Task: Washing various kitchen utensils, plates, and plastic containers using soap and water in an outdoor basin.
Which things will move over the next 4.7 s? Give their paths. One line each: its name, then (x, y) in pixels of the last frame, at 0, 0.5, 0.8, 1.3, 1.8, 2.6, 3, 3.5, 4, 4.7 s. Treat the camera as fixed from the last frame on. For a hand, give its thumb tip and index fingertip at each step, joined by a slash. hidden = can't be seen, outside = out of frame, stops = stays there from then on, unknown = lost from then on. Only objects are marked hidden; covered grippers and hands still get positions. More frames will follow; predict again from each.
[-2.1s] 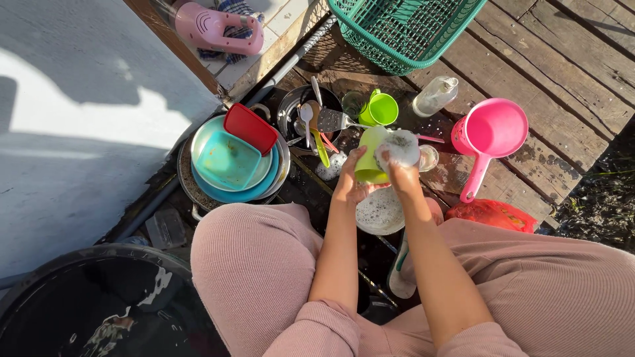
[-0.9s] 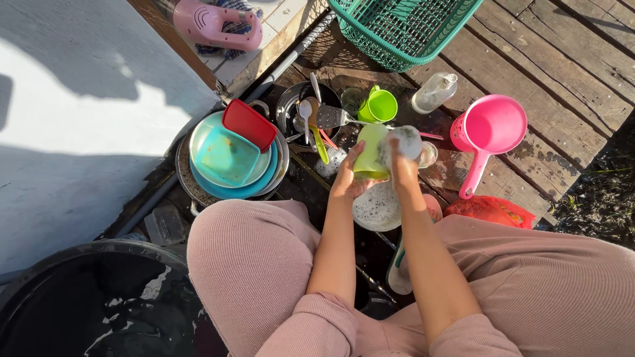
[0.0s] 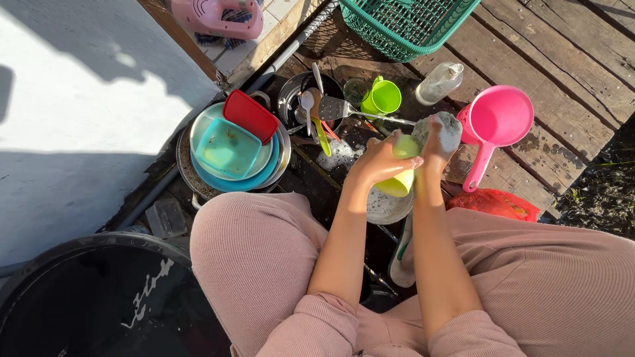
pale green plastic cup: (399, 169) (396, 147) (404, 154) (405, 163) (347, 131) (351, 137) (358, 132) (351, 136) (354, 132) (364, 140)
soapy scouring sponge: (438, 132) (433, 133) (434, 110) (427, 124) (384, 139) (374, 156) (374, 159) (369, 155) (368, 158) hidden
left hand: (419, 162)/(396, 131) (398, 134)/(398, 128) (410, 155)/(407, 129) (414, 165)/(410, 138) (343, 121)/(341, 119) (357, 124)/(342, 124) (358, 121)/(353, 118) (353, 124)/(342, 122) (356, 119)/(346, 116) (363, 131)/(355, 125)
right hand: (438, 122)/(451, 121) (420, 138)/(427, 127) (425, 112)/(427, 104) (430, 114)/(424, 110) (371, 151)/(376, 137) (366, 157)/(365, 147) (371, 147)/(364, 141) (364, 155)/(359, 146) (361, 157)/(357, 142) (360, 156)/(360, 140)

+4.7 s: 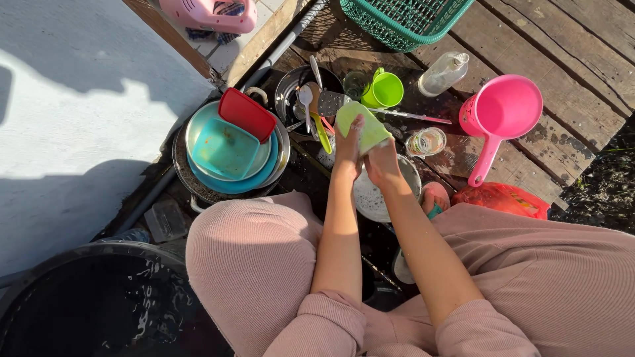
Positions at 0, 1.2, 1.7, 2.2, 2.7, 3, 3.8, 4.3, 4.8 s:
pale green plastic cup: (363, 126) (370, 144) (382, 166) (360, 142) (461, 159) (452, 172) hidden hidden (437, 186)
bright green mug with handle: (383, 90) (383, 90) (383, 90) (383, 90) (383, 90) (383, 90) (390, 83) (390, 122) (364, 135)
soapy scouring sponge: hidden (397, 119) (390, 127) (371, 136) (485, 149) (475, 171) (400, 92) (422, 146) (378, 190)
left hand: (362, 118)/(353, 111) (373, 124)/(377, 125) (383, 142)/(388, 144) (338, 127)/(361, 131) (382, 135)/(373, 126) (378, 140)/(369, 131) (368, 141)/(360, 135) (383, 124)/(349, 113) (338, 124)/(345, 118)
right hand: (360, 143)/(359, 127) (378, 122)/(398, 98) (388, 128)/(405, 115) (352, 159)/(361, 120) (469, 157)/(488, 156) (464, 175)/(474, 177) (378, 94)/(399, 89) (422, 129)/(411, 125) (374, 199)/(377, 172)

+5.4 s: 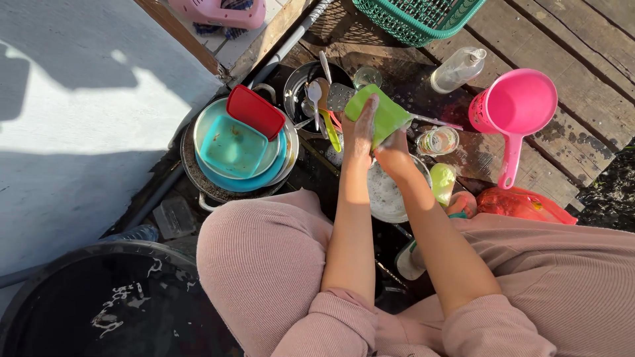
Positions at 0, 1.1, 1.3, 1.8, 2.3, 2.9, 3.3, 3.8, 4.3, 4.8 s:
bright green mug with handle: (378, 115) (374, 124) (373, 125) (378, 123) (385, 118) (383, 123) (380, 148) (387, 132) (399, 106) (400, 140)
soapy scouring sponge: (395, 137) (382, 153) (392, 148) (389, 147) (396, 153) (419, 106) (392, 128) (416, 116) (410, 128) (422, 109)
left hand: (374, 99)/(372, 96) (374, 112)/(369, 109) (369, 110)/(364, 107) (374, 107)/(367, 104) (359, 112)/(382, 121) (362, 110)/(361, 106) (374, 116)/(366, 123) (384, 111)/(382, 126) (371, 105)/(392, 104) (377, 118)/(380, 125)
right hand: (373, 139)/(377, 114) (370, 131)/(371, 114) (377, 131)/(369, 121) (401, 124)/(387, 110) (411, 108)/(387, 105) (415, 115)/(417, 107) (375, 119)/(384, 110) (383, 117)/(394, 106) (392, 122)/(403, 107) (429, 97)/(422, 94)

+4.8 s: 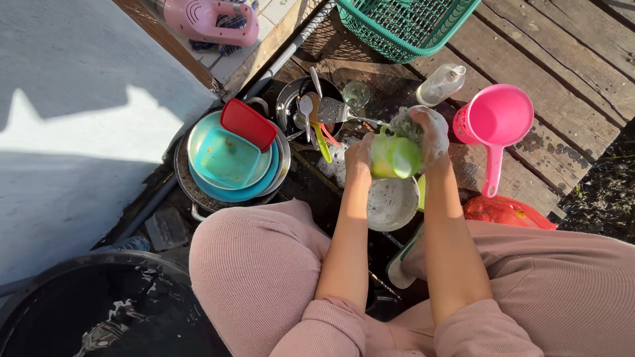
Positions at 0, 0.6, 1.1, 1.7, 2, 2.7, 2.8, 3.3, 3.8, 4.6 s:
bright green mug with handle: (394, 156) (400, 159) (385, 153) (377, 152) (374, 146) (393, 93) (393, 88) (386, 90) stops
soapy scouring sponge: (414, 126) (418, 131) (428, 132) (416, 131) (432, 133) (412, 101) (402, 104) (447, 153) (468, 153) (438, 180)
patterned drinking glass: (427, 149) (427, 149) (427, 149) (427, 149) (427, 149) (427, 149) (427, 149) (417, 137) (436, 138) (413, 112)
left hand: (371, 134)/(374, 142) (384, 127)/(388, 136) (349, 134)/(357, 136) (348, 140)/(355, 143) (352, 138)/(360, 139) (355, 150)/(355, 143) (358, 149)/(358, 144) (361, 153)/(359, 145) (365, 155)/(364, 147) (368, 152)/(366, 144)
right hand: (419, 115)/(413, 112) (416, 115)/(401, 116) (416, 113)/(417, 112) (437, 129)/(414, 116) (421, 112)/(414, 119) (399, 95)/(411, 95) (389, 101)/(401, 92) (424, 148)/(441, 149) (439, 157)/(449, 161) (422, 196)/(429, 185)

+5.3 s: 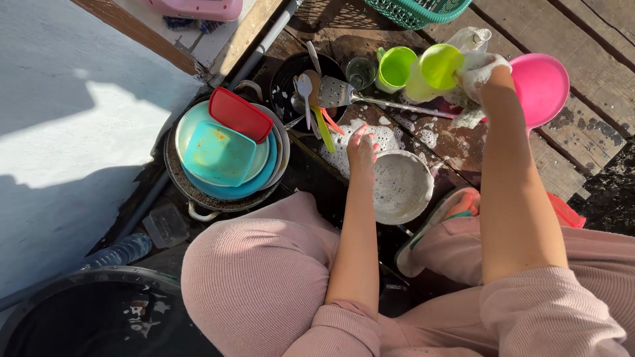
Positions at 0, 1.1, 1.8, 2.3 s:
pale green plastic cup: (434, 72) (391, 76) stops
soapy scouring sponge: (475, 79) (371, 76) (401, 164) (396, 180)
clear drinking glass: (360, 72) (358, 66) (339, 137) (356, 133)
left hand: (367, 136)/(364, 126) (360, 138)/(357, 128) (339, 130)/(333, 127) (343, 123)/(351, 119)
right hand: (455, 100)/(467, 94) (366, 81)/(368, 79) (383, 155)/(385, 154) (384, 190)/(387, 172)

